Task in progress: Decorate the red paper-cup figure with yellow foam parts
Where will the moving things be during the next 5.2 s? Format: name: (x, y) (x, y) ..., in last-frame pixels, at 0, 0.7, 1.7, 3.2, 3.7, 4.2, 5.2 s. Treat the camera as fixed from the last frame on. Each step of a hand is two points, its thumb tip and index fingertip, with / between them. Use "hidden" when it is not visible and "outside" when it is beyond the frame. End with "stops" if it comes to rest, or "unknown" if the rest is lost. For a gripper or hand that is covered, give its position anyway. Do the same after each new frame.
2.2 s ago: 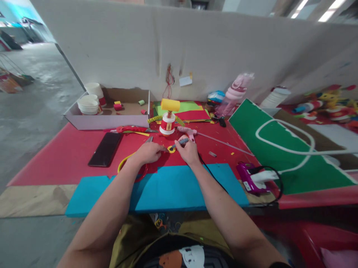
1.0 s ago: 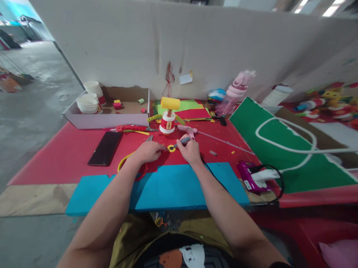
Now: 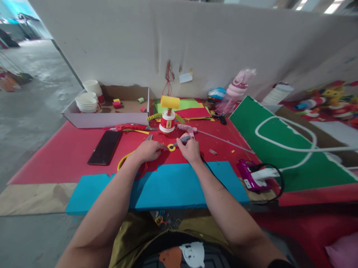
left hand: (157, 151)/(167, 149) (157, 151)/(167, 149) (157, 151)/(167, 149) (163, 143)/(165, 143) (165, 148)/(167, 146) (166, 147)/(168, 146) (169, 158)/(171, 155)

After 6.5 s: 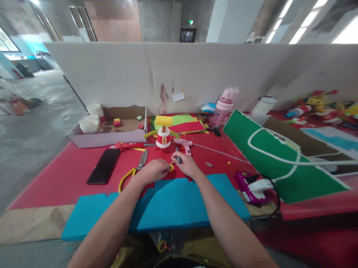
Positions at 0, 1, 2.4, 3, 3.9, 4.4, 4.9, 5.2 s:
left hand: (165, 171)/(168, 173) (160, 165)/(166, 165) (157, 169)/(167, 170) stops

